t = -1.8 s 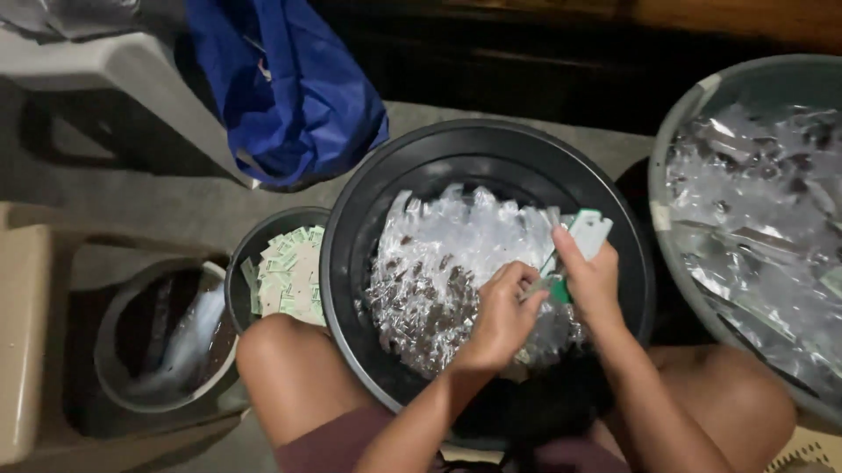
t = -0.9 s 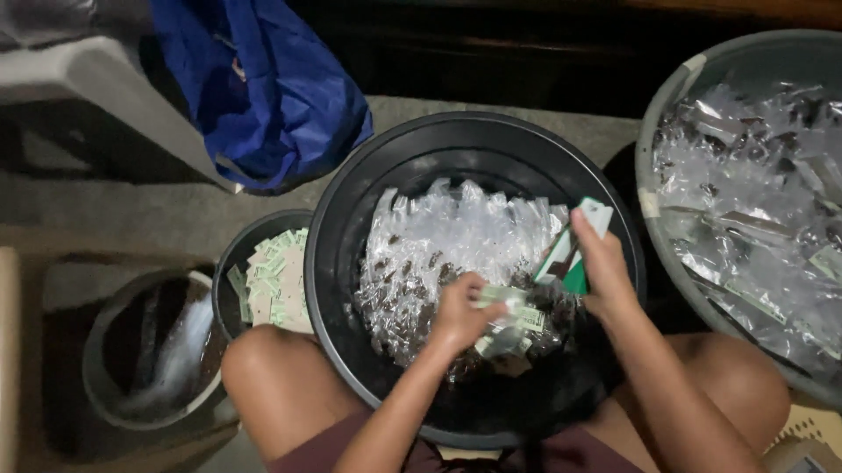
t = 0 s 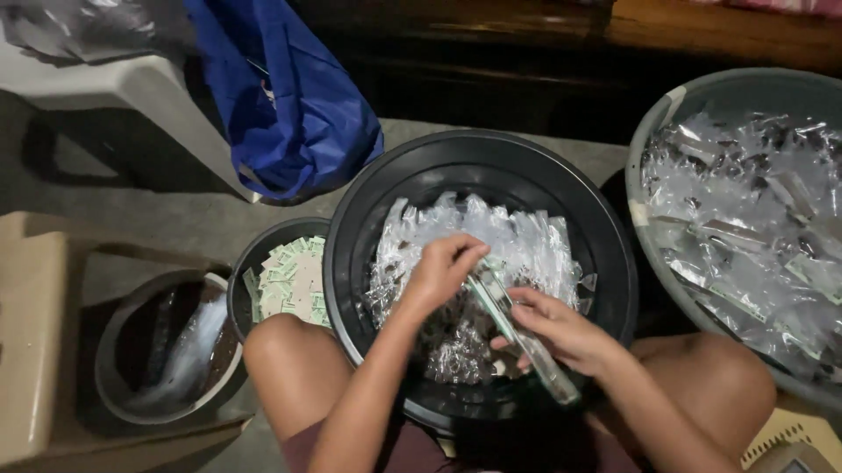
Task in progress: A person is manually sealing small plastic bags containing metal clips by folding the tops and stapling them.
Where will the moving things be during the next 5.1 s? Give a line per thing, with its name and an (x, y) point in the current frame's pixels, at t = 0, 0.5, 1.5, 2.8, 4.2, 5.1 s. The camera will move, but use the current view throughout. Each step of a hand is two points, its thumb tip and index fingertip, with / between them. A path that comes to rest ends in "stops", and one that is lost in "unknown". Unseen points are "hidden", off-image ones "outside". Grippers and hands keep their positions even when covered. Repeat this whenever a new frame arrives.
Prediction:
green and white stapler: (521, 332) (520, 324) (548, 291) (569, 230) (624, 223) (604, 231)
bunch of small clear bags with green label: (517, 323) (517, 323) (517, 323) (517, 323) (512, 232) (537, 251)
left hand: (486, 248)/(488, 248) (503, 279)/(481, 248) (508, 260)/(498, 243) (553, 226)/(547, 178) (501, 223)/(490, 217) (530, 242)/(535, 224)
right hand: (513, 311)/(502, 299) (510, 293)/(503, 297) (509, 279)/(507, 244) (573, 258)/(559, 248) (608, 208)/(614, 203) (561, 235)/(579, 225)

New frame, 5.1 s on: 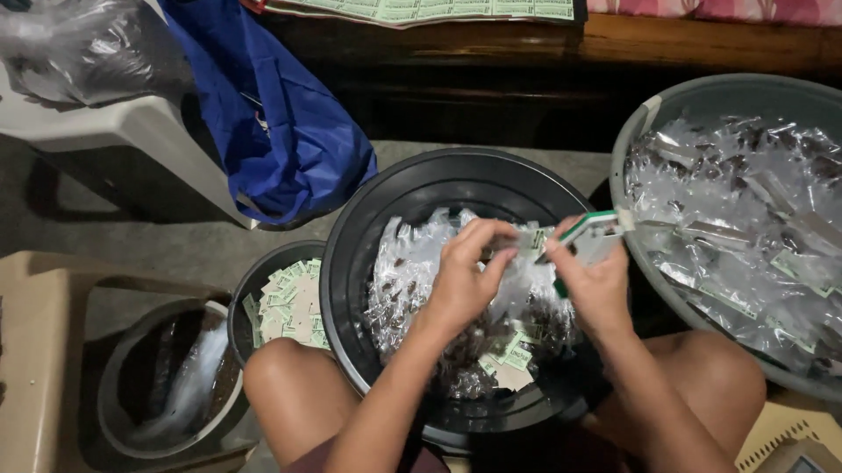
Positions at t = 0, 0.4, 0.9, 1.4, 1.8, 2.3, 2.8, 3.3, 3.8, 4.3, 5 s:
green and white stapler: (587, 240) (554, 229) (583, 242) (596, 233) (561, 245) (576, 211) (605, 236) (573, 231) (588, 259) (635, 240) (592, 244)
bunch of small clear bags with green label: (524, 263) (529, 295) (530, 257) (538, 255) (513, 265) (513, 236) (539, 273) (521, 291) (523, 314) (570, 255) (537, 257)
left hand: (516, 255)/(520, 237) (531, 285)/(524, 267) (526, 243)/(525, 230) (421, 246)/(420, 250) (434, 208)/(429, 210) (501, 272)/(482, 254) (524, 263)/(541, 248) (520, 277)/(513, 265) (509, 306)/(503, 294) (472, 224)/(462, 233) (472, 207)/(458, 200)
right hand: (546, 246)/(563, 235) (540, 211)/(545, 225) (555, 250)/(571, 243) (562, 242)/(571, 235) (533, 259)/(551, 246) (530, 229)/(554, 216) (555, 250)/(571, 231) (551, 216)/(555, 225) (557, 268)/(579, 257) (599, 245)/(612, 235) (559, 259)/(577, 242)

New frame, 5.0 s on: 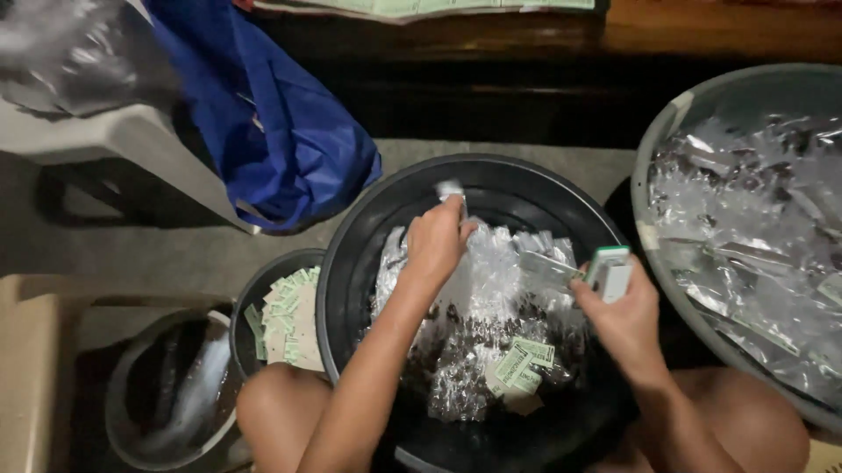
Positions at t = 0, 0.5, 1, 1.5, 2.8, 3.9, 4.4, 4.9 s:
green and white stapler: (608, 273) (567, 251) (594, 285) (637, 282) (582, 288) (586, 314) (592, 300) hidden
bunch of small clear bags with green label: (546, 286) (493, 286) (520, 345) (515, 338) (514, 334) (520, 353) (545, 355) outside
left hand: (474, 228)/(459, 220) (506, 357)/(499, 327) (526, 328)/(543, 328) (515, 307)/(504, 288) (501, 303)/(471, 289) (527, 345)/(528, 277) (551, 378)/(546, 346) (484, 382)/(496, 369)
right hand: (570, 289)/(591, 270) (522, 266)/(543, 252) (534, 296)/(559, 277) (581, 257)/(602, 257) (539, 302)/(564, 287) (551, 322)/(567, 303) (583, 324)/(591, 308) outside

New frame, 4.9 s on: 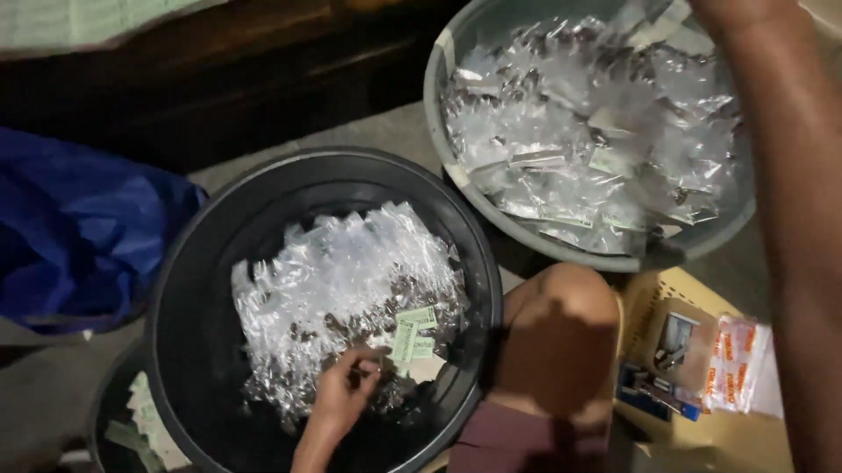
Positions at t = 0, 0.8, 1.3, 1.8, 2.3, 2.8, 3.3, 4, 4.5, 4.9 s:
green and white stapler: hidden hidden (415, 208) (459, 187) (400, 223) (383, 248) (398, 252) (416, 194) (461, 170) (436, 191)
bunch of small clear bags with green label: hidden (415, 326) (375, 253) (411, 225) (351, 253) (299, 294) (319, 315) (361, 258) (402, 212) (393, 230)
left hand: (374, 377)/(382, 359) (390, 343)/(394, 330) (355, 242)/(364, 244) (334, 262)/(336, 271) (316, 258)/(305, 258) (303, 300)/(259, 273) (326, 304)/(301, 284) (364, 253)/(342, 236) (347, 248)/(341, 258) (318, 248)/(315, 246)
right hand: (688, 41)/(671, 14) (466, 321)/(482, 309) (394, 235)/(407, 208) (435, 214)/(440, 196) (375, 250)/(388, 226) (337, 272)/(357, 240) (359, 263)/(379, 247) (374, 212)/(386, 192) (431, 194)/(432, 185) (409, 210)/(419, 190)

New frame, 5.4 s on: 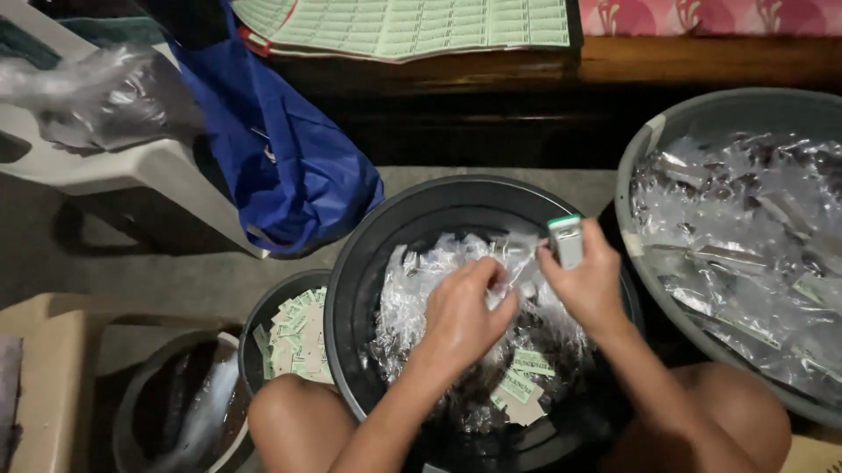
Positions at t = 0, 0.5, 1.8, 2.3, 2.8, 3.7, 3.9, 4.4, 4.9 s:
green and white stapler: (566, 243) (619, 257) (646, 236) (680, 228) (615, 256) (600, 271) (599, 279) (575, 236) (591, 246)
bunch of small clear bags with green label: (521, 273) (547, 310) (565, 246) (599, 235) (559, 276) (532, 313) (524, 319) (531, 321) (522, 323)
left hand: (511, 297)/(502, 284) (538, 284)/(562, 282) (552, 228)/(553, 216) (500, 278)/(500, 278) (496, 246)/(484, 239) (536, 287)/(552, 283) (543, 317)/(549, 293) (541, 300)/(533, 286) (515, 299)/(502, 286)
right hand: (542, 256)/(559, 241) (570, 280)/(580, 259) (605, 241)/(625, 232) (636, 236)/(660, 226) (583, 268)/(604, 251) (544, 283)/(571, 260) (548, 284)/(574, 264) (558, 221)/(562, 240) (569, 225)/(573, 243)

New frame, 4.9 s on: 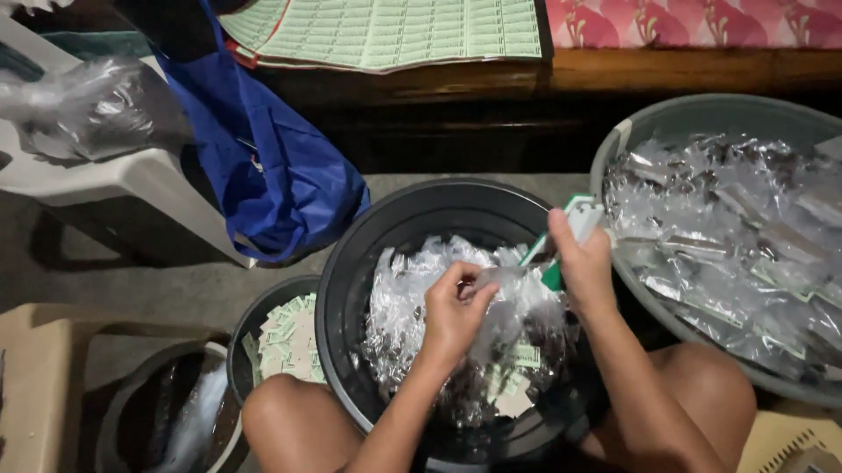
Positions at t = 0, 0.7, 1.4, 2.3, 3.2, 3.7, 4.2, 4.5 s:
green and white stapler: (567, 234) (561, 269) (532, 280) (545, 277) (547, 277) (743, 151) (744, 141) (701, 121)
bunch of small clear bags with green label: (507, 309) (499, 305) (498, 305) (499, 308) (517, 311) (662, 212) (717, 191) (677, 172)
left hand: (499, 287)/(486, 275) (484, 280)/(459, 273) (505, 324)/(472, 248) (484, 292)/(477, 258) (529, 324)/(525, 299) (499, 393)/(503, 383) (476, 378)/(478, 367) (478, 367)/(480, 355)
right hand: (546, 215)/(550, 233) (527, 279)/(547, 265) (517, 293)/(528, 278) (519, 294)/(534, 274) (543, 304)/(547, 275) (725, 177)/(740, 142) (758, 158)/(768, 142) (704, 143)/(718, 126)

